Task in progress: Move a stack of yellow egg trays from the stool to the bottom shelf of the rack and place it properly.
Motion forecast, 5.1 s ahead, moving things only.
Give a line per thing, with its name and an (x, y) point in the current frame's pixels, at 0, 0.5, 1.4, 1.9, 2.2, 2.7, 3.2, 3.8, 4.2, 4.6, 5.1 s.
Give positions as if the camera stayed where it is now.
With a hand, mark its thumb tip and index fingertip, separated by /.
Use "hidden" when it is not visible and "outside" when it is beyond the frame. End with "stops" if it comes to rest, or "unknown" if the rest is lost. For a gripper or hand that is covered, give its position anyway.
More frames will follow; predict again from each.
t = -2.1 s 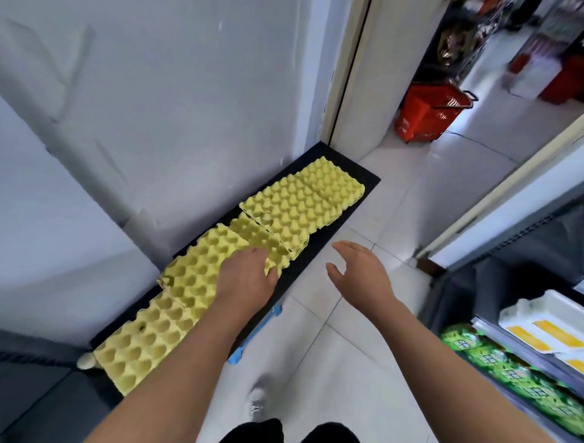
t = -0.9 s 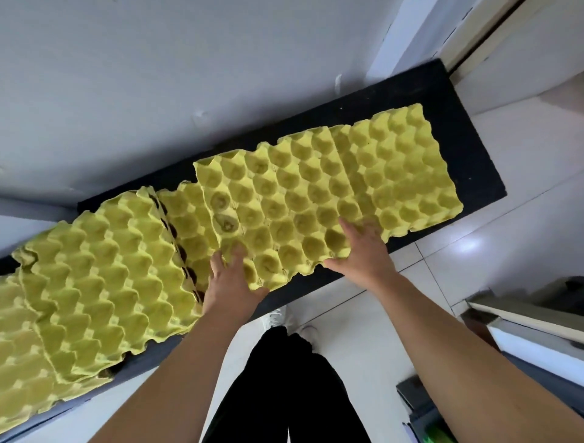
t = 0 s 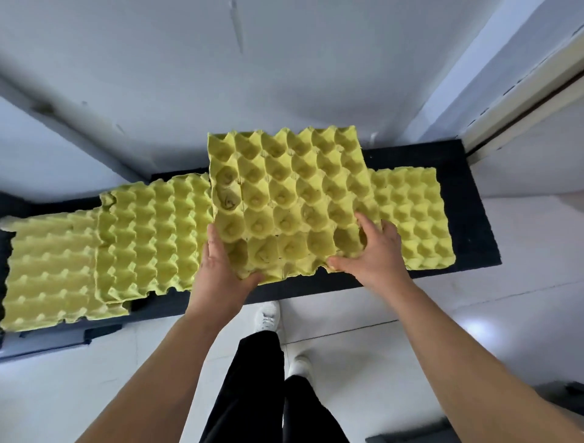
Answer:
stack of yellow egg trays: (290, 199) (113, 228) outside outside outside outside outside outside outside stops
left hand: (266, 274)/(211, 220) (32, 417)/outside unknown
right hand: (325, 257)/(357, 209) (158, 333)/(203, 212) unknown

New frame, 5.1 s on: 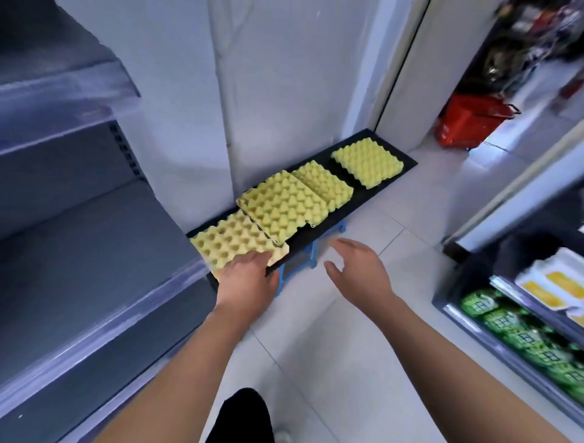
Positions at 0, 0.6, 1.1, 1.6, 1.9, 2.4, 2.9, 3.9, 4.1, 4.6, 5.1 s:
stack of yellow egg trays: (281, 205) (281, 205) (281, 205) (282, 201) (284, 194) (293, 161) (293, 152) (101, 246) (77, 246) (49, 260) (29, 269)
left hand: (274, 268)/(269, 255) (301, 197)/(294, 190) (293, 213)/(275, 207) (290, 236)/(266, 226) (287, 225)/(264, 212) (299, 196)/(271, 184) (310, 196)/(270, 187) (107, 319)/(24, 315) (81, 320)/(6, 312) (44, 332)/outside (25, 322)/outside
right hand: (329, 259)/(333, 243) (339, 185)/(339, 180) (321, 191)/(318, 180) (311, 213)/(306, 195) (311, 207)/(307, 191) (325, 174)/(316, 153) (331, 164)/(313, 134) (170, 258)/(161, 212) (145, 260)/(141, 215) (114, 280)/(122, 235) (119, 277)/(131, 243)

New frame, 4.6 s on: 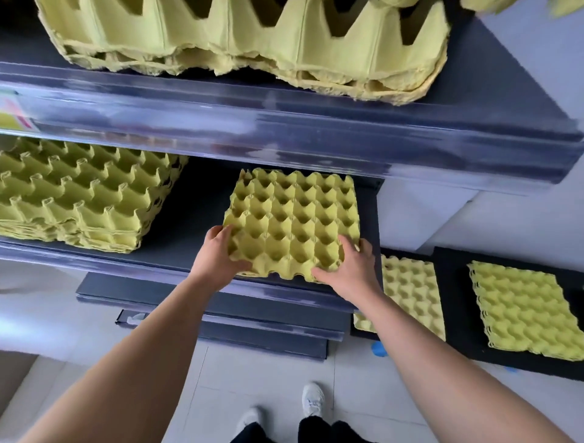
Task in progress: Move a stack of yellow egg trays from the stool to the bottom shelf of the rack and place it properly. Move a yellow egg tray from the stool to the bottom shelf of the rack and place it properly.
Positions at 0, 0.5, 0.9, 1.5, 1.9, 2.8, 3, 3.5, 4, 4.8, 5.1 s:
stack of yellow egg trays: (292, 222) (292, 223) (271, 209) stops
left hand: (253, 265)/(238, 226) (251, 250)/(241, 222) (371, 284)/(374, 263) outside outside outside outside outside outside outside outside
right hand: (312, 267)/(339, 234) (320, 271)/(344, 249) (443, 334)/(462, 321) outside outside outside outside outside outside outside outside

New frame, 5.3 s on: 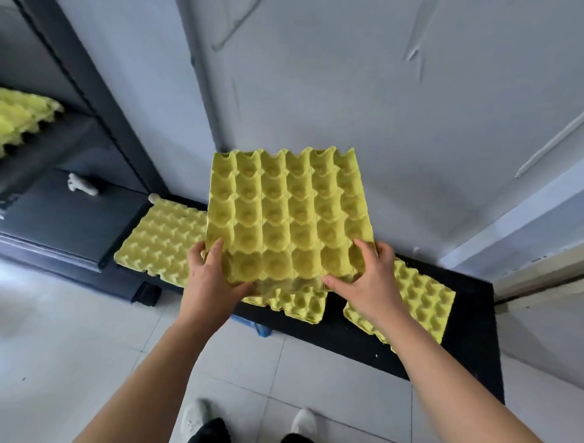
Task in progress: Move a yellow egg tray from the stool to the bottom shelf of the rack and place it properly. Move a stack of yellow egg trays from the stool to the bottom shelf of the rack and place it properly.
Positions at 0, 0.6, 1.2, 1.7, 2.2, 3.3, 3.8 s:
yellow egg tray: (288, 217) outside outside outside outside outside hidden
left hand: (258, 285)/(221, 236) outside outside outside outside outside (137, 285)/(157, 264)
right hand: (321, 278)/(352, 237) (24, 230)/(83, 180) outside outside outside outside/(14, 191) (165, 338)/(205, 322)

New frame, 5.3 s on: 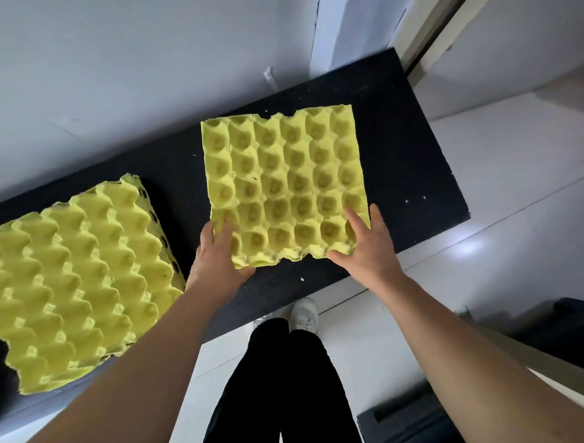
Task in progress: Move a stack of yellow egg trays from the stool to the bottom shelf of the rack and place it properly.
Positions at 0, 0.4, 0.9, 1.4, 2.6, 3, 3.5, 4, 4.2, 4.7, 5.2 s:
stack of yellow egg trays: (284, 185) (284, 186) (238, 146) outside hidden hidden hidden hidden hidden hidden hidden
left hand: (252, 267)/(228, 217) (248, 255)/(220, 204) (159, 262)/(84, 179) unknown
right hand: (327, 250)/(347, 205) (318, 245)/(340, 204) (285, 244)/(328, 156) unknown

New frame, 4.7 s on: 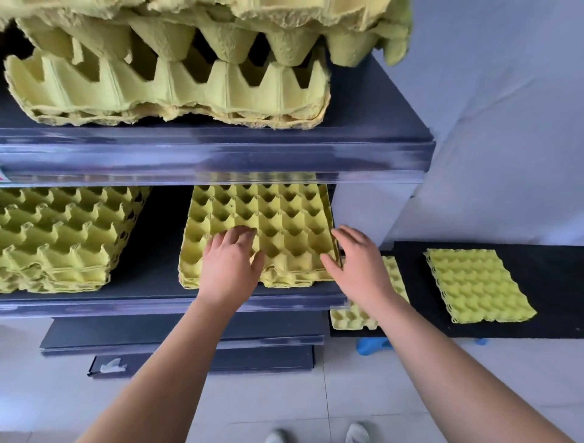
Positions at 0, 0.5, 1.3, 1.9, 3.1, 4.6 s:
stack of yellow egg trays: (477, 285) (477, 285) (477, 285) (478, 278) (497, 264) (344, 239)
left hand: (259, 253)/(251, 233) (445, 289)/(442, 271) (508, 288)/(493, 274) (475, 314)/(456, 291) (489, 291)/(476, 270) (347, 319)/(297, 286)
right hand: (322, 252)/(333, 229) (503, 298)/(509, 280) (556, 298)/(558, 285) (512, 312)/(513, 290) (531, 288)/(530, 271) (415, 275)/(409, 225)

